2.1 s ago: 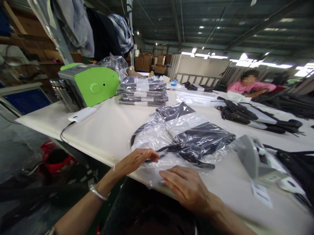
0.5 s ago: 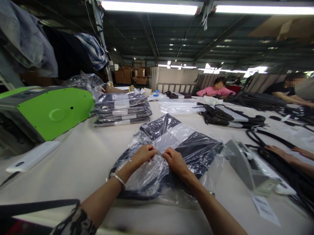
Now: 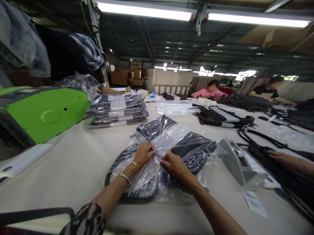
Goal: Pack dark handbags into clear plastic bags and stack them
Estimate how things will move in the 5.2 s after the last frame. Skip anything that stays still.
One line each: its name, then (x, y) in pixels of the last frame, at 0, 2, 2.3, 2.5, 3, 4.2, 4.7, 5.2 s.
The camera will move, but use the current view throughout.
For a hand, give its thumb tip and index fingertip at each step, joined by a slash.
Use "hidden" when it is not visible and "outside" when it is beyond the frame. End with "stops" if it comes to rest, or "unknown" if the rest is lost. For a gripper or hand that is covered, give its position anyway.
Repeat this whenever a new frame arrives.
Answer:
right hand: (163, 162)/(165, 161) (266, 180)/(277, 186) unknown

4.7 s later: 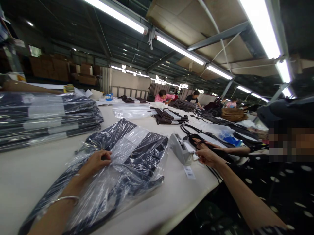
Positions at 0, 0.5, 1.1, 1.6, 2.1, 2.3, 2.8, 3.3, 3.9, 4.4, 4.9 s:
dark handbag in clear plastic bag: (118, 163) (117, 166) (118, 167) (119, 167) (120, 165) (119, 165) (113, 167) (110, 166) (103, 172) (100, 171) (96, 174)
left hand: (108, 162)/(108, 161) (109, 163)/(109, 161) (106, 163)/(109, 158) (103, 163)/(109, 156) (102, 162)/(108, 152) (104, 164)/(111, 153) (141, 182)/(147, 175) (63, 222)/(84, 199) (147, 182)/(148, 181) (149, 190)/(149, 185) (144, 176)/(145, 173)

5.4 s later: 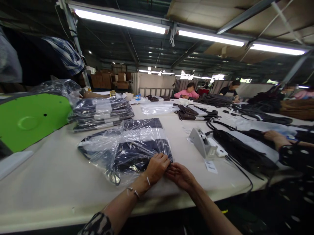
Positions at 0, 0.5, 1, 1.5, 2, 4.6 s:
dark handbag in clear plastic bag: (133, 148) (133, 145) (132, 147) (132, 145) (133, 145) (126, 145)
left hand: (169, 162)/(167, 164) (165, 165)/(168, 158) (166, 161)/(168, 157) (163, 158)/(168, 158) stops
right hand: (170, 164)/(170, 164) (170, 159)/(168, 161) (170, 157)/(169, 159) (174, 154)/(172, 159) unknown

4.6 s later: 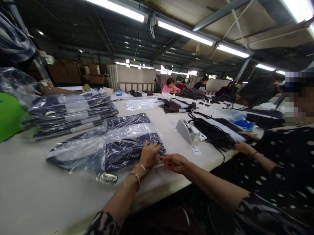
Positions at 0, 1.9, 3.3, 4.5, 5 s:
dark handbag in clear plastic bag: (115, 145) (144, 154) (137, 136) stops
left hand: (157, 152)/(161, 150) (83, 186)/(101, 173) (144, 164)/(147, 157) (139, 168)/(147, 158) (136, 168)/(135, 165)
right hand: (161, 159)/(164, 155) (175, 150)/(174, 153) (144, 168)/(144, 157) (149, 159)/(149, 157) (146, 155)/(145, 156)

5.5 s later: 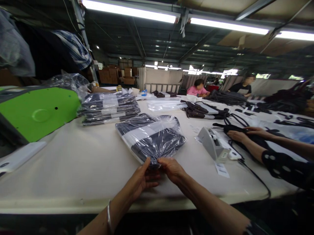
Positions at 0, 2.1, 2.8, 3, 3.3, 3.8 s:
dark handbag in clear plastic bag: (151, 137) (149, 138) (146, 139) (144, 139) (145, 139) (150, 138)
left hand: (150, 158)/(157, 166) (155, 164)/(154, 170) (155, 166)/(158, 170) (154, 165)/(156, 171) (154, 165)/(151, 170) (155, 162)/(149, 171)
right hand: (158, 160)/(157, 160) (230, 164)/(238, 168) (155, 162)/(161, 169) (155, 167)/(160, 171) (155, 172)/(162, 167) (154, 164)/(159, 164)

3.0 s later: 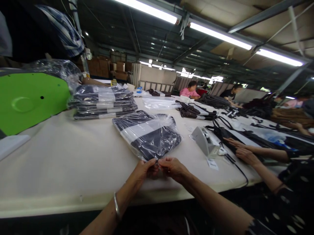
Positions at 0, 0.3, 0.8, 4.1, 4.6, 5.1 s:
dark handbag in clear plastic bag: (147, 134) (147, 134) (151, 133) (101, 95) stops
left hand: (157, 159)/(158, 164) (157, 158)/(153, 163) (158, 155)/(151, 165) (93, 94)/(93, 97) (115, 100)/(110, 98) (150, 133)/(152, 130)
right hand: (158, 161)/(162, 165) (158, 165)/(164, 161) (155, 158)/(160, 158) unknown

